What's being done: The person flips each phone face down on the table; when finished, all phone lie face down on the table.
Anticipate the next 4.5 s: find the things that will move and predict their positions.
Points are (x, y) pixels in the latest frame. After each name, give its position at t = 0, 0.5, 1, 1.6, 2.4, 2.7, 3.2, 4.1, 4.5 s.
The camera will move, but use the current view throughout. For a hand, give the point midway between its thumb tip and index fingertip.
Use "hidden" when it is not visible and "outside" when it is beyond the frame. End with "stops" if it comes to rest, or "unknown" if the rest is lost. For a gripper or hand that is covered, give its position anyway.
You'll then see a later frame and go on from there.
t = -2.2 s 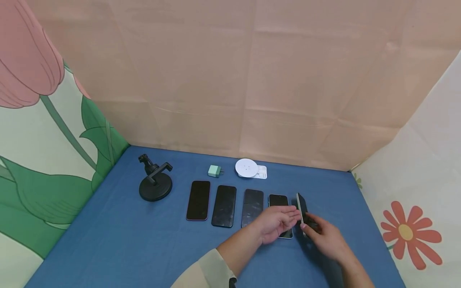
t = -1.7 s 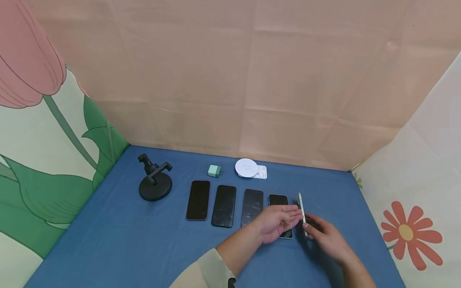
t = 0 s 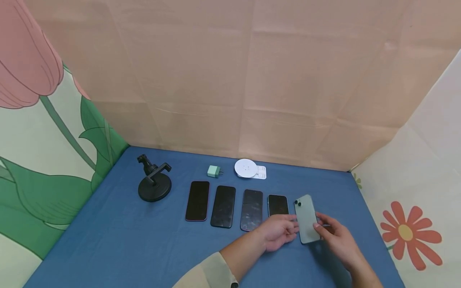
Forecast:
left hand: (293, 224) (294, 225) (294, 224) (294, 226) (290, 224) (286, 220) (278, 215) (265, 212) (265, 212)
right hand: (311, 218) (314, 221) (313, 224) (312, 225) (308, 221) (299, 218) (290, 215) (283, 214) (283, 214)

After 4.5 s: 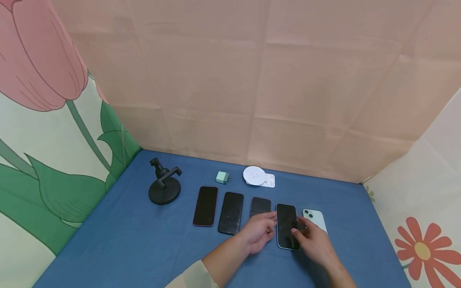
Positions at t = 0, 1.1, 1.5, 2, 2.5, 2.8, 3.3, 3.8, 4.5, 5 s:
right hand: (291, 223) (291, 221) (287, 220) (284, 217) (283, 216) (287, 214) (295, 215) (297, 216) (298, 220) (295, 223)

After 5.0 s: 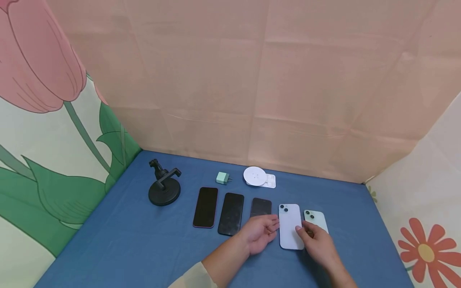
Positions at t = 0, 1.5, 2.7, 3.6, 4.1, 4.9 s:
left hand: (274, 221) (263, 214) (252, 215) (251, 214) (251, 211) (252, 208)
right hand: (296, 224) (282, 220) (266, 222) (263, 221) (263, 219) (260, 217)

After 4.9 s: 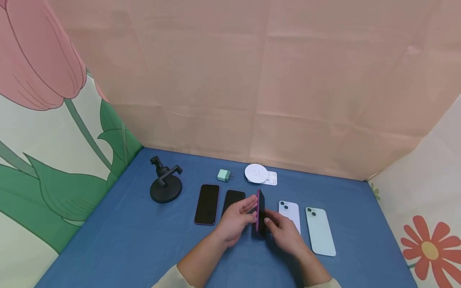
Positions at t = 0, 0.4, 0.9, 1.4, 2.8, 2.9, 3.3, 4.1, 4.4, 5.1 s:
left hand: (253, 206) (254, 205) (256, 207) (255, 210) (256, 212) (256, 213) (255, 212) (253, 213) (249, 212) (233, 206)
right hand: (261, 214) (258, 213) (261, 209) (263, 212) (272, 217) (272, 218) (270, 220) (268, 221) (264, 218) (245, 217)

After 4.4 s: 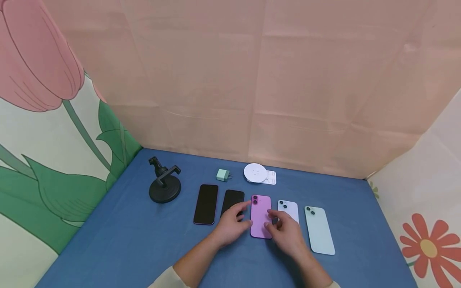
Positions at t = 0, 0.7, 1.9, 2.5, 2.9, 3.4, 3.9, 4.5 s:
black phone: (231, 211) (231, 211) (232, 211) (234, 211) (235, 210) (241, 209) (245, 209) (245, 210)
left hand: (248, 211) (232, 205) (224, 211) (229, 212) (232, 214) (239, 213) stops
right hand: (263, 218) (245, 217) (236, 219) (237, 219) (238, 217) (243, 215) stops

